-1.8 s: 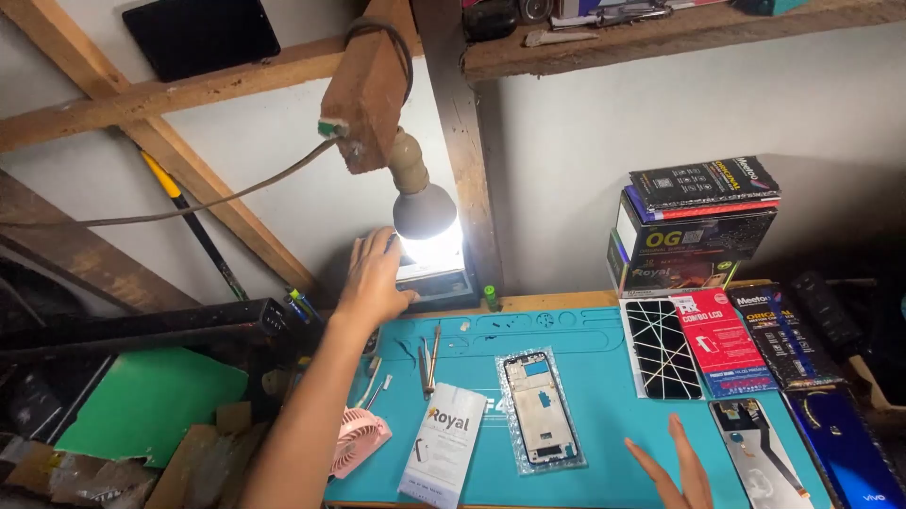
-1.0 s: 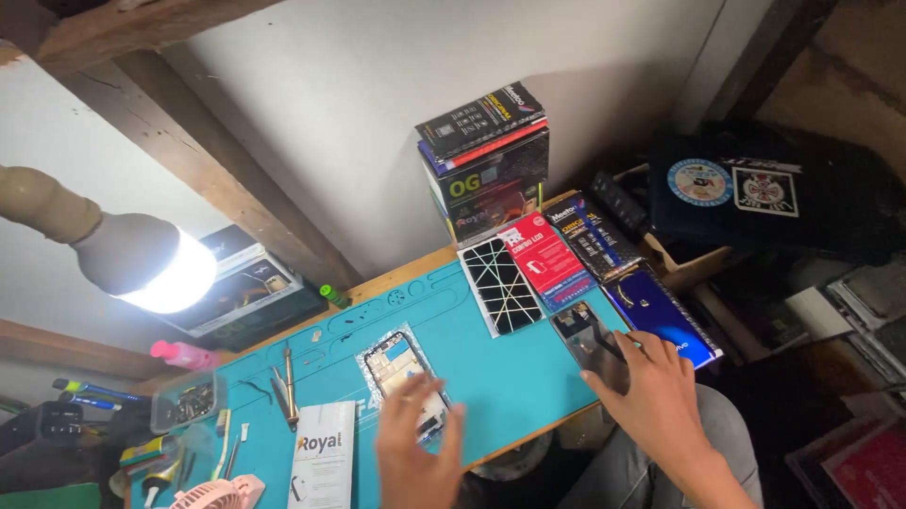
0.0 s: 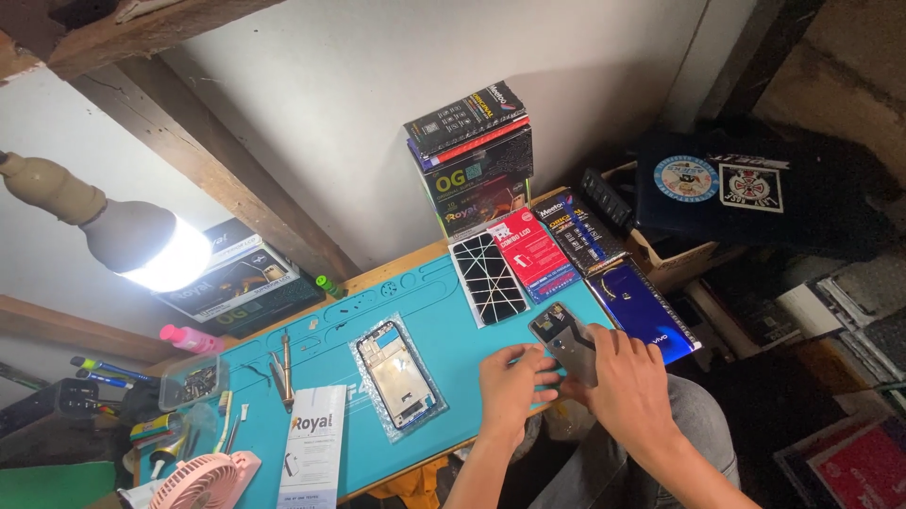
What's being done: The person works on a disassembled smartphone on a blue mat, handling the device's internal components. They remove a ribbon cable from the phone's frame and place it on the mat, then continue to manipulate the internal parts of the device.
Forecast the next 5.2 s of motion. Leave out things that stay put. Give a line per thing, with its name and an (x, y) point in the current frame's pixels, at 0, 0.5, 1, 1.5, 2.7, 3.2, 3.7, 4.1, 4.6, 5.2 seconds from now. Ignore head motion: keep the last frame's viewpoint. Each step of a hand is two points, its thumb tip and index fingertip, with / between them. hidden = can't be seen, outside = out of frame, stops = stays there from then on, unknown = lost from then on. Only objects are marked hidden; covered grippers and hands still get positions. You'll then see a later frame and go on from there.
silver-backed LCD panel: (569, 345) (551, 351) (242, 312) (179, 268) (169, 274) stops
phone midframe in clear plastic sleeve: (396, 376) (396, 376) (396, 376) (396, 376) (396, 376) (396, 376) (396, 376) (396, 376) (396, 376) (369, 392)
small black phone part: hidden hidden hidden hidden (411, 349) (425, 334) (401, 364) hidden hidden hidden
left hand: (541, 345)/(543, 347) (533, 352)/(539, 371) (217, 337)/(220, 338) (167, 266)/(189, 277) (333, 381)/(346, 378) (332, 437)/(339, 437) (397, 365)/(401, 359) (266, 339)/(271, 332) (169, 271)/(180, 270) (429, 422)/(377, 394)
right hand: (560, 387)/(593, 332) (560, 388)/(572, 335) (495, 364)/(500, 346) (488, 362)/(500, 350) (434, 339)/(431, 326) (429, 339)/(431, 338) (410, 358)/(408, 355) (418, 365)/(415, 359) (426, 349)/(426, 346) (410, 392)/(409, 363)

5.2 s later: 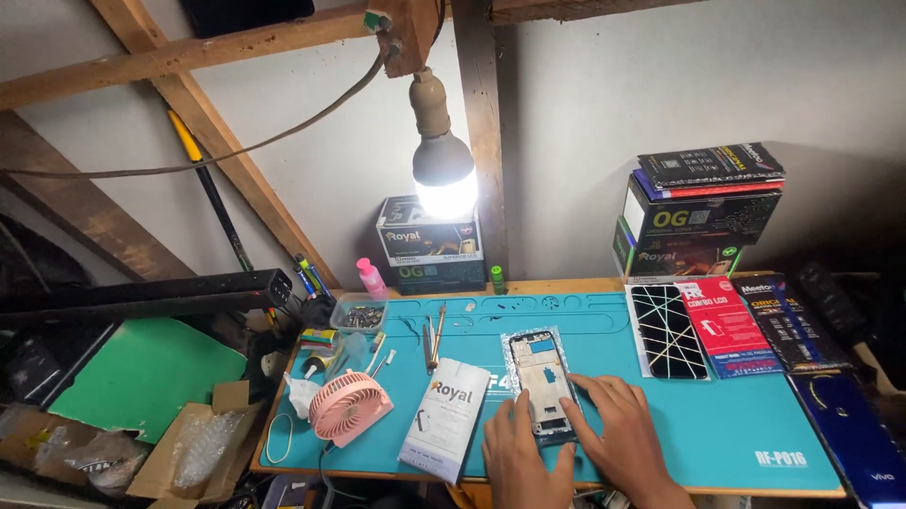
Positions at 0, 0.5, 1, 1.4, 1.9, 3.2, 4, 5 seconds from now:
phone midframe in clear plastic sleeve: (542, 382) (541, 374) (520, 341) (474, 357) stops
white Royal paper sleeve: (444, 418) (444, 418) (444, 418) (451, 405) (528, 423) (638, 426) (611, 435) (684, 429)
left hand: (572, 445)/(526, 393) (534, 429)/(519, 378) (510, 398)/(509, 346) (485, 440)/(439, 394) (550, 452)/(510, 415) (564, 375)/(565, 363) (530, 378)/(535, 393) (534, 398)/(488, 385)
right hand: (565, 404)/(568, 377) (548, 419)/(552, 379) (533, 375)/(532, 344) (572, 358)/(555, 346) (536, 421)/(540, 400) (614, 393)/(622, 376) (603, 467)/(602, 378) (638, 437)/(709, 390)

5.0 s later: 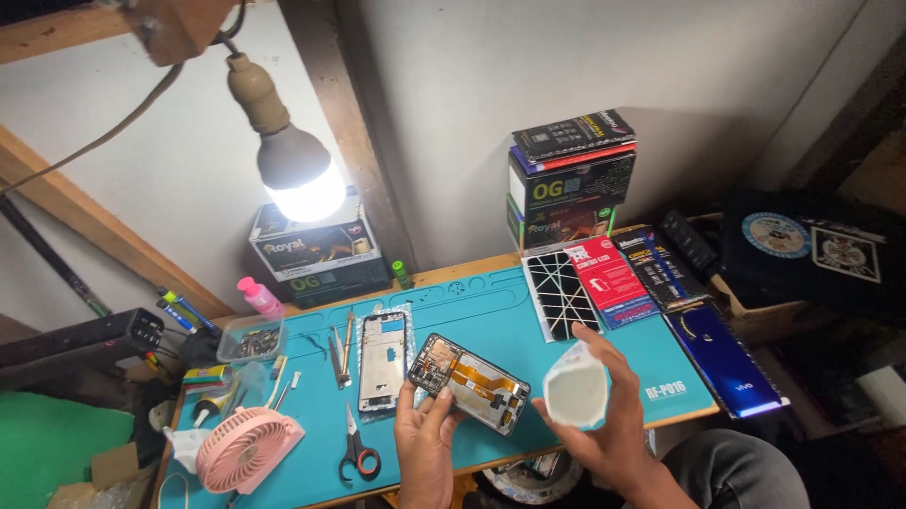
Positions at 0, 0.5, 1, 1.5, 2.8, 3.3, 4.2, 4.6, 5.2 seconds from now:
white Royal paper sleeve: (578, 389) (682, 325) (716, 326) (655, 373) (690, 328) (706, 366) stops
opened smartphone with orange ribbon cable: (469, 383) (478, 379) (474, 380) (477, 380) (473, 380) (493, 388) (499, 343) (504, 344) (509, 341)
blue Vivo back cover: (723, 358) (723, 358) (714, 342) (706, 329) (712, 324) (732, 353) stops
left hand: (444, 390)/(401, 385) (460, 385)/(430, 372) (457, 385)/(434, 367) (460, 383)/(436, 364) (457, 387)/(436, 366) (465, 375)/(446, 363) (486, 388)/(470, 358) (493, 393)/(473, 364) (499, 388)/(482, 360)
right hand: (538, 407)/(589, 350) (656, 340)/(704, 307) (698, 341)/(740, 310) (703, 341)/(732, 317) (694, 357)/(735, 315) (540, 371)/(536, 337) (527, 345)/(519, 320) (533, 343)/(520, 319) (535, 341)/(519, 317)

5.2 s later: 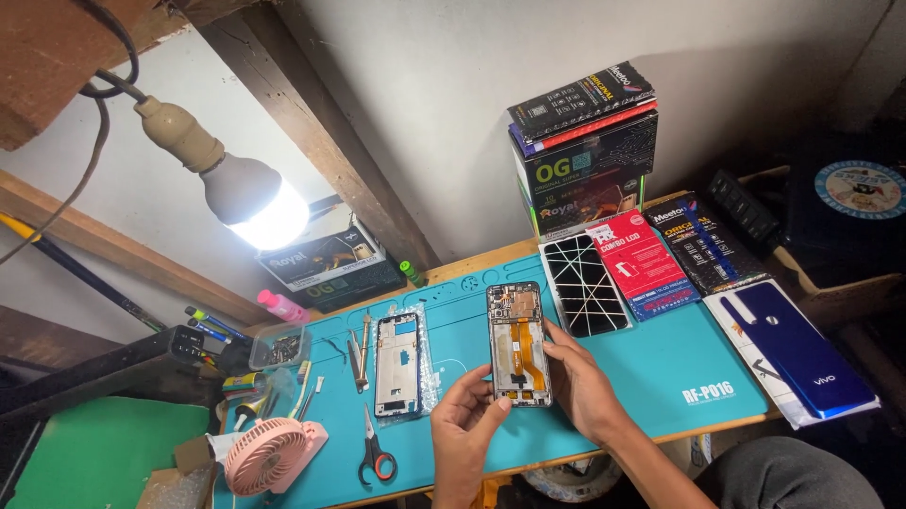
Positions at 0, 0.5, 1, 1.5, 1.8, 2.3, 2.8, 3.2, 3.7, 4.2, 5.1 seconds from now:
left hand: (506, 396)/(492, 365) (491, 394)/(493, 369) (492, 395)/(494, 370) (492, 395)/(494, 370) (493, 396)/(495, 371) (495, 395)/(495, 370) (495, 394)/(495, 372) (479, 391)/(489, 374) (485, 395)/(491, 378) stops

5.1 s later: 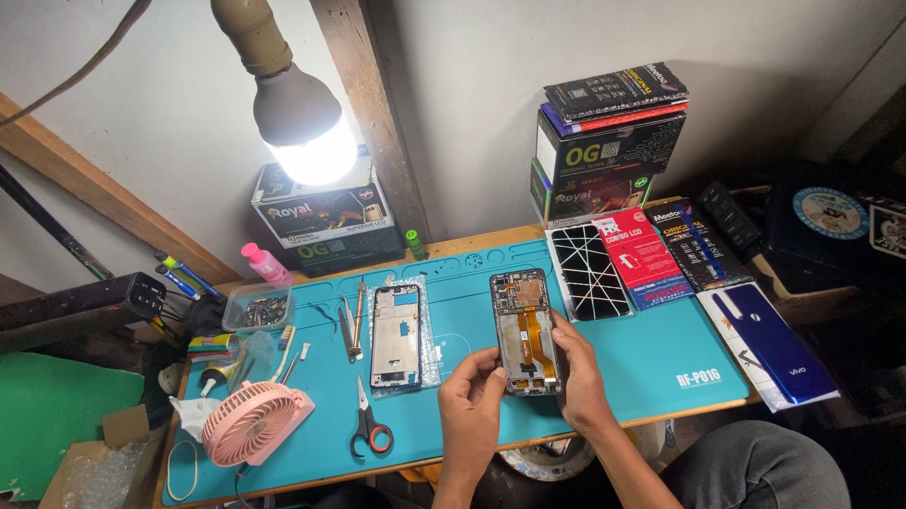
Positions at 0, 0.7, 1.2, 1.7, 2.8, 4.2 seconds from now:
opened smartphone with orange ribbon cable: (525, 331) (537, 335) (541, 337) (545, 339) (549, 346) (538, 336)
left hand: (500, 368)/(507, 351) (509, 372)/(514, 351) (512, 371)/(517, 349) (522, 379)/(518, 356) (507, 372)/(514, 359) (506, 362)/(510, 346)
right hand: (557, 330)/(536, 303) (567, 319)/(510, 320) (569, 323)/(514, 323) (569, 322)/(517, 320) (566, 324)/(527, 332) (565, 317)/(512, 326)

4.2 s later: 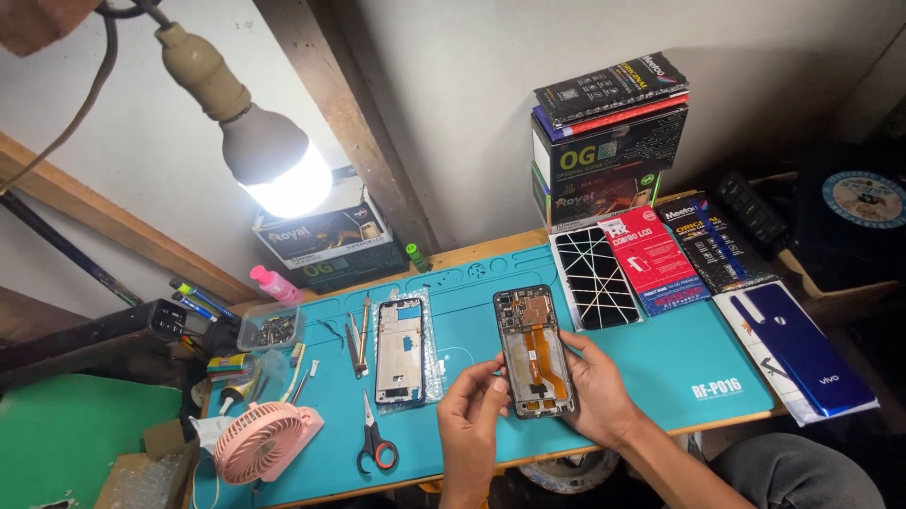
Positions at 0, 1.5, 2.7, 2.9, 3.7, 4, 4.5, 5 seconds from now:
opened smartphone with orange ribbon cable: (534, 351) (546, 353) (536, 357) (541, 359) (541, 369) (541, 369) (544, 372) (548, 374)
left hand: (500, 379)/(506, 361) (595, 419)/(575, 392) (541, 399)/(538, 377) (516, 388)/(516, 368) (490, 368)/(493, 358) (497, 341)/(499, 329) (514, 336)/(512, 327) (518, 333)/(518, 332)
right hand: (560, 330)/(508, 340) (569, 337)/(517, 341) (560, 340)/(526, 345) (563, 341)/(524, 349) (563, 347)/(513, 341) (562, 347)/(516, 345) (561, 351)/(520, 340) (561, 351)/(517, 335)

